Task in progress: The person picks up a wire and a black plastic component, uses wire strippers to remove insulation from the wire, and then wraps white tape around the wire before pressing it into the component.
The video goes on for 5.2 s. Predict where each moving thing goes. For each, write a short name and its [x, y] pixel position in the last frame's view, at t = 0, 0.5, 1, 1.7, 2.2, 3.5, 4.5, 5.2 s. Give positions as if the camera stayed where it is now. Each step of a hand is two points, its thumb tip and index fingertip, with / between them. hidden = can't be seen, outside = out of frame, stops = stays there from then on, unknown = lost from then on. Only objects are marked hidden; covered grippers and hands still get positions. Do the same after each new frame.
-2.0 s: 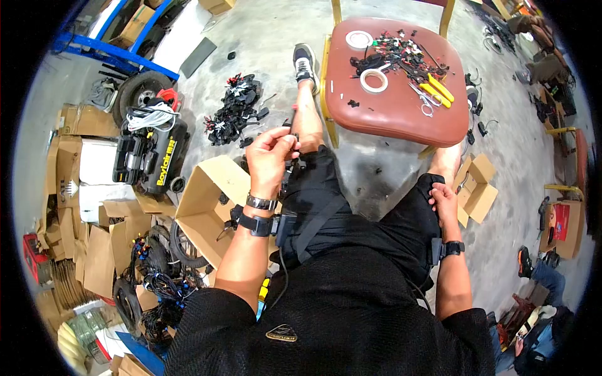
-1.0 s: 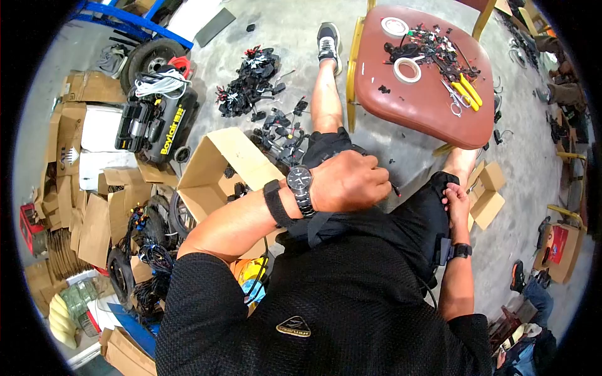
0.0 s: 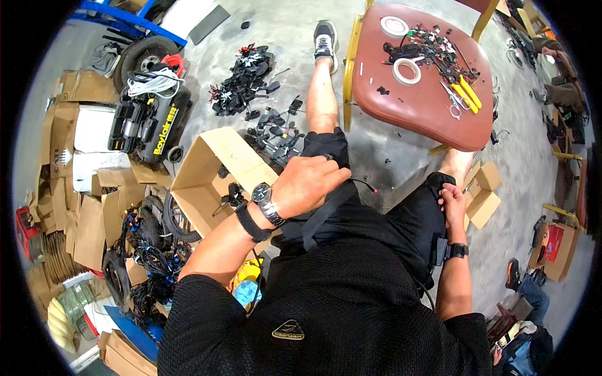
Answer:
black plastic component with wire lead: [359, 181] [214, 111] [220, 126] [231, 129] [255, 131] hidden hidden hidden
left hand: [328, 185]/[344, 175] [214, 113]/[206, 101] [227, 129]/[228, 123] [235, 132]/[237, 128] [258, 135]/[259, 132] [249, 113]/[244, 111] [306, 87]/[301, 84] [400, 100]/[384, 59]
right hand: [444, 190]/[443, 185] [444, 187]/[442, 183] [442, 187]/[439, 183] [442, 187]/[440, 184] [442, 186]/[440, 183] [443, 181]/[441, 179] [449, 194]/[447, 190] [468, 117]/[475, 109]

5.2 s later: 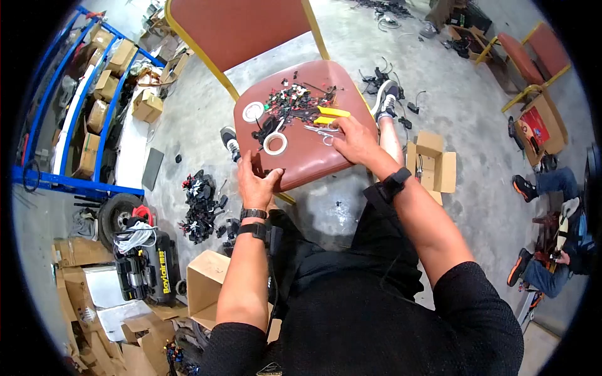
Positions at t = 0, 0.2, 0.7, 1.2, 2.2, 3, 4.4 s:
left hand: [278, 171]/[249, 152] [272, 173]/[248, 157] [266, 175]/[263, 169] [264, 174]/[262, 173] [279, 171]/[278, 171] [266, 167]/[265, 163] [284, 151]/[268, 145]

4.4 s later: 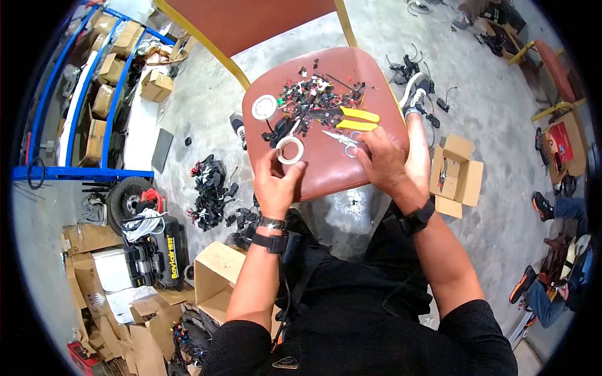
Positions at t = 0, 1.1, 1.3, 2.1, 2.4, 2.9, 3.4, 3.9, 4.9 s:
yellow-handled wire strippers: [347, 118] [347, 118] [347, 118] [347, 118] [344, 117] [348, 113] [376, 120] [380, 122] [391, 101]
right hand: [355, 151]/[360, 141] [358, 151]/[362, 146] [357, 150]/[362, 147] [368, 132]/[368, 115] [366, 131]/[362, 111] [375, 117]/[373, 121] [405, 128]/[400, 132] [388, 136]/[390, 131] [395, 117]/[400, 110]

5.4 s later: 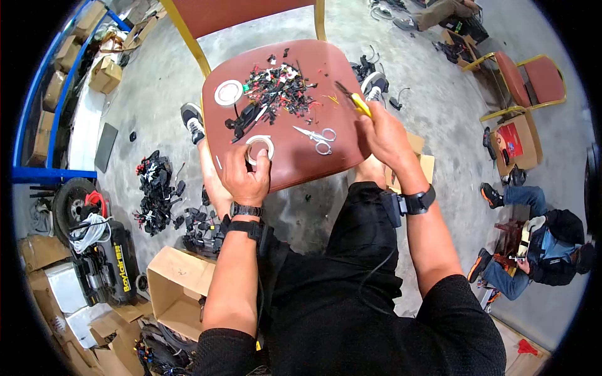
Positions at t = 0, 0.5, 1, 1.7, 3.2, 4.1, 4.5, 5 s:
yellow-handled wire strippers: [356, 99] [342, 109] [331, 110] [316, 106] [310, 120] [313, 111] [361, 133] [352, 115]
white tape roll: [259, 149] [259, 150] [259, 150] [259, 149] [260, 149] [260, 150] [255, 147] [247, 145]
left hand: [261, 152]/[249, 147] [261, 152]/[249, 147] [261, 153]/[249, 146] [261, 153]/[250, 148] [259, 153]/[249, 148] [265, 154]/[250, 147] [269, 157]/[251, 143] [299, 154]/[298, 141]
right hand: [364, 118]/[366, 111] [358, 128]/[355, 114] [351, 119]/[343, 113] [334, 113]/[328, 106] [326, 122]/[319, 115] [333, 119]/[330, 111] [373, 147]/[366, 136] [359, 126]/[355, 120]

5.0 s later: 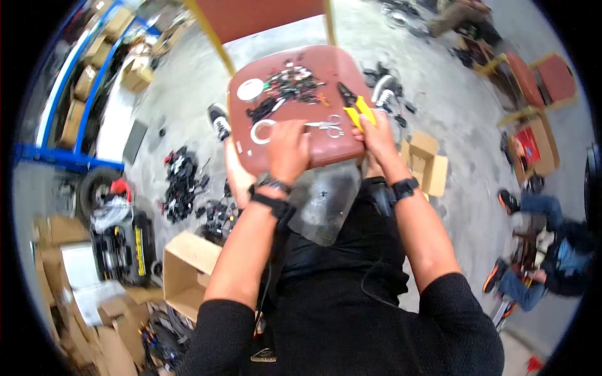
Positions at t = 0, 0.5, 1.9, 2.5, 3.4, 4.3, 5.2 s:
yellow-handled wire strippers: [356, 106] [354, 108] [340, 121] [334, 131] [342, 123] [335, 102] [321, 99]
small silver scissors: [326, 125] [333, 124] [236, 219] [229, 228] [229, 227] [237, 220] [251, 204]
left hand: [306, 137]/[305, 125] [331, 127]/[326, 121] [234, 230]/[230, 217] [228, 239]/[223, 228] [224, 236]/[219, 226] [233, 229]/[228, 217] [245, 213]/[241, 199]
right hand: [362, 116]/[360, 112] [362, 115]/[359, 114] [354, 132]/[348, 124] [351, 133]/[347, 129] [362, 127]/[358, 119] [356, 108]/[356, 101] [339, 106]/[338, 101]

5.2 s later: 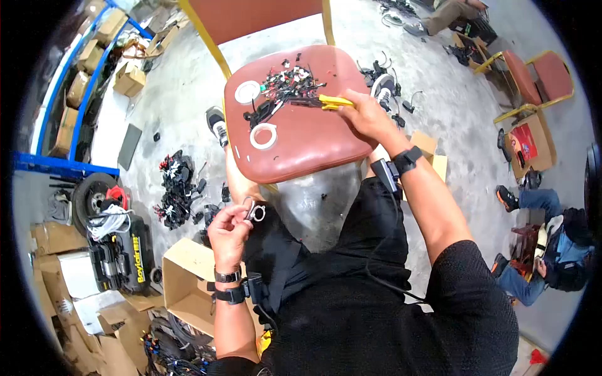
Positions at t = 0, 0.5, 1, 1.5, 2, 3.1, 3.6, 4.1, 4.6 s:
yellow-handled wire strippers: [323, 102] [353, 89] [354, 86] [355, 82] [351, 72] [310, 44] [310, 64] [296, 49] [305, 73]
small silver scissors: [252, 212] [310, 138] [313, 137] [313, 135] [309, 139] stops
left hand: [247, 222]/[242, 208] [307, 145]/[310, 134] [315, 141]/[314, 135] [314, 141]/[312, 135] [286, 119]/[281, 114] [224, 73]/[227, 76] [225, 73]/[228, 77] [224, 74]/[226, 78] [231, 75]/[233, 79]
right hand: [341, 108]/[340, 104] [357, 103]/[362, 95] [363, 99]/[362, 89] [361, 91]/[362, 80] [362, 81]/[358, 70] [326, 49]/[319, 40] [329, 63]/[321, 59] [314, 50]/[306, 44] [322, 68]/[312, 66]

